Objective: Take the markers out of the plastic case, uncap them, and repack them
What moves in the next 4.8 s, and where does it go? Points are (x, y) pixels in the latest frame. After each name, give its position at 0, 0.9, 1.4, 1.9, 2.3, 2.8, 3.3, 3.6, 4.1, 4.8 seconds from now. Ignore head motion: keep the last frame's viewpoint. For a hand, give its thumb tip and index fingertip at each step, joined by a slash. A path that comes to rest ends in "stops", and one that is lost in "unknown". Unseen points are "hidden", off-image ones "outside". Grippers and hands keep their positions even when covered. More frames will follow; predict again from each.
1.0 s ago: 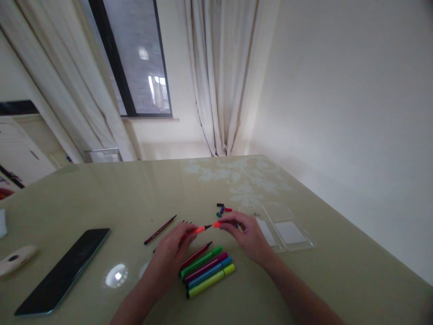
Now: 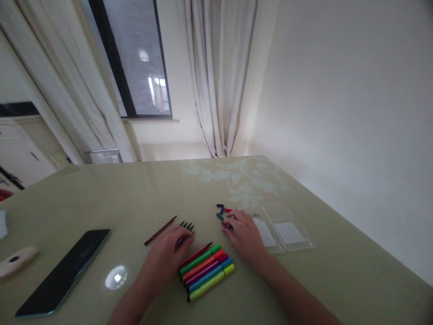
brown marker: (160, 231) (194, 229) (201, 233) (205, 250) (204, 256) stops
brown marker cap: (227, 225) (219, 221) (219, 226) (221, 242) stops
dark green marker: (169, 237) (169, 237) (169, 237) (169, 237) (173, 232) (183, 226) (197, 231) (200, 233) (203, 240) (204, 264)
dark green marker cap: (220, 217) (220, 217) (220, 217) (220, 217) (224, 224) (219, 222) (216, 224) (216, 227) (218, 230) (222, 257)
left hand: (192, 237)/(192, 241) (189, 231)/(193, 227) (195, 236)/(200, 235) (203, 252)/(205, 254) (171, 232)/(172, 235) (180, 228)/(182, 227) (192, 233)/(197, 231) (195, 236)/(201, 234) (202, 242)/(205, 243) (179, 238)/(179, 241)
right hand: (225, 226)/(223, 225) (220, 222)/(218, 223) (218, 227)/(215, 229) (223, 221)/(217, 218) (225, 227)/(223, 227) (223, 224)/(218, 221) (220, 225)/(215, 222) (218, 228)/(214, 225) (221, 221)/(216, 221) (235, 224)/(233, 226)

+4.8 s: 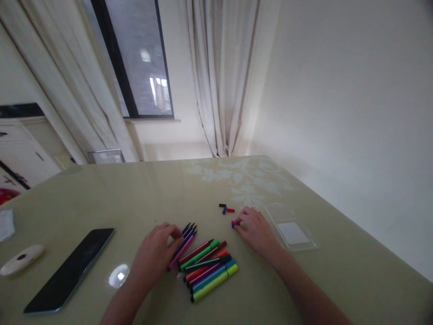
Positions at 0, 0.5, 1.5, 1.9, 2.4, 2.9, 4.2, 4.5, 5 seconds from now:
dark blue marker: (181, 236) (177, 238) (204, 235) (204, 239) (208, 252) (205, 259) stops
dark blue marker cap: (234, 226) (235, 224) (223, 228) (217, 235) (223, 244) stops
purple marker: (181, 233) (181, 233) (181, 233) (181, 233) (181, 233) (175, 234) (200, 234) (198, 233) (198, 232)
purple marker cap: (224, 210) (224, 210) (224, 210) (224, 210) (224, 212) (226, 223) (226, 228) (227, 224) (225, 220)
left hand: (182, 238)/(182, 240) (182, 238)/(180, 243) (199, 238)/(201, 238) (200, 239)/(206, 240) (206, 256)/(207, 254) (170, 231)/(173, 231) (197, 238)/(199, 237) (196, 235)/(198, 234) (195, 234)/(197, 232)
right hand: (237, 224)/(236, 226) (238, 225)/(236, 225) (220, 230)/(219, 229) (219, 235)/(218, 236) (231, 221)/(221, 210) (232, 226)/(221, 223) (219, 232)/(220, 229) (220, 226)/(222, 223) (225, 223)/(226, 218)

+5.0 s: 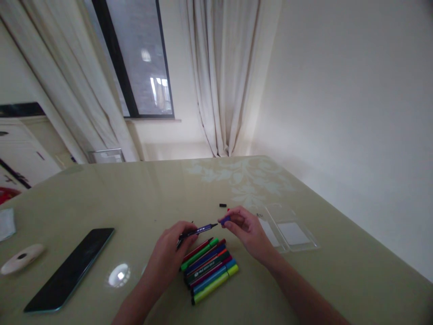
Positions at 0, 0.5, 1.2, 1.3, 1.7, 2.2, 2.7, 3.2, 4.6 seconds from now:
purple marker: (198, 231) (205, 231) (205, 238) (205, 241) (206, 253) (206, 253) (206, 253) (206, 253) hidden
purple marker cap: (225, 219) (223, 225) (221, 227) (222, 232) (222, 242) (222, 242) (222, 242) (222, 242) hidden
black marker: (183, 230) (183, 230) (183, 230) (183, 230) (176, 245) (184, 231) (203, 233) (205, 235) (207, 259)
black marker cap: (223, 205) (223, 205) (223, 205) (223, 205) (223, 205) (223, 222) (223, 223) (221, 230) (224, 244)
pink marker: (183, 251) (183, 251) (183, 251) (183, 251) (183, 251) (183, 251) hidden hidden (194, 233)
left hand: (195, 234)/(197, 232) (200, 233)/(201, 232) (204, 240)/(206, 240) (204, 245)/(204, 245) (183, 229)/(184, 233) (187, 229)/(190, 230) (199, 235)/(202, 234) (202, 237)/(205, 237) (197, 232)/(197, 232)
right hand: (225, 223)/(226, 218) (220, 230)/(221, 225) (225, 222)/(223, 223) (230, 212)/(225, 213) (226, 209)/(222, 204) (223, 223)/(220, 222) (219, 226)/(217, 224) (217, 230)/(214, 231) (223, 223)/(222, 223)

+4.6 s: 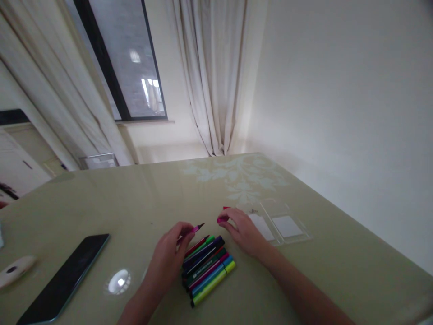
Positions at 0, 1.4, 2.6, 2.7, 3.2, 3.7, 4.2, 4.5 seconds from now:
pink marker: (189, 234) (200, 239) (198, 256) stops
pink marker cap: (222, 220) (212, 234) (211, 243) (211, 243) (211, 243) (211, 243) hidden hidden
red marker: (196, 246) hidden (193, 238) (194, 238) (194, 236) (199, 238) (198, 246) (168, 238)
red marker cap: (226, 208) (226, 208) (214, 222) (213, 224) (214, 224) (211, 231) (208, 241) hidden
left hand: (193, 233)/(193, 233) (203, 237)/(205, 241) (193, 237)/(196, 238) (194, 237)/(197, 238) (194, 234)/(197, 236) (200, 236)/(203, 239) (190, 226)/(197, 229) (178, 222)/(188, 224)
right hand: (219, 222)/(218, 222) (210, 237)/(210, 235) (215, 224)/(211, 225) (215, 225)/(211, 225) (216, 224)/(211, 224) (214, 231)/(212, 229) (207, 237)/(201, 240) (213, 228)/(206, 231)

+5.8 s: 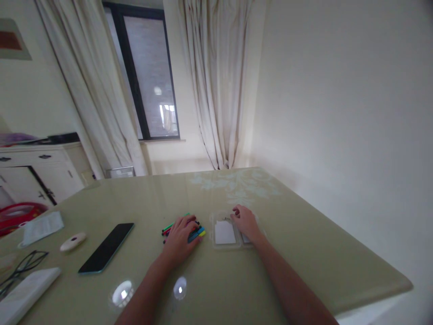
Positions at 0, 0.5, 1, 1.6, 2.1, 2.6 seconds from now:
orange marker: (198, 238) (190, 240) (180, 242) stops
light blue marker: (195, 235) (200, 229) (223, 217) (216, 233) stops
left hand: (200, 236)/(199, 228) (206, 227)/(203, 225) (216, 251)/(215, 234) (218, 253)/(217, 236) (219, 251)/(218, 238) (201, 238)/(199, 239)
right hand: (233, 215)/(233, 212) (212, 215)/(213, 219) (227, 203)/(228, 201) (216, 222)/(215, 221) (216, 226)/(214, 228) (217, 219)/(215, 219)

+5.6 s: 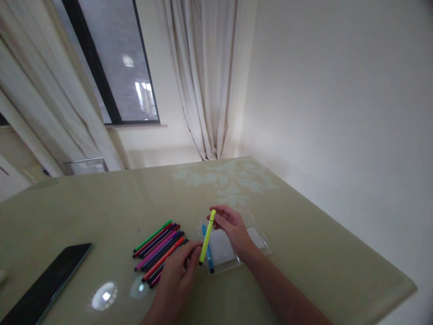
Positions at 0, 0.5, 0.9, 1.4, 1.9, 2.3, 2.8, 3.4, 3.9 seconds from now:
magenta marker: (158, 279) (158, 279) (158, 279) (158, 279) (158, 279) (172, 262) (185, 246) (186, 243) (191, 255)
yellow marker: (207, 237) (203, 234) (199, 237) (194, 250) (183, 238) (198, 241) (214, 240) (213, 247) (213, 248)
left hand: (202, 247)/(205, 243) (203, 247)/(204, 245) (188, 238)/(189, 244) (193, 252)/(194, 246) (185, 242)/(185, 241) (197, 244)/(200, 241) (184, 249)/(186, 250) (185, 247)/(187, 247) (186, 234)/(187, 228)
right hand: (214, 214)/(210, 210) (206, 222)/(206, 212) (215, 218)/(210, 216) (210, 223)/(206, 221) (205, 225)/(202, 225) (201, 225)/(200, 232) (212, 224)/(209, 225) (211, 236)/(209, 235) (209, 238)/(209, 237)

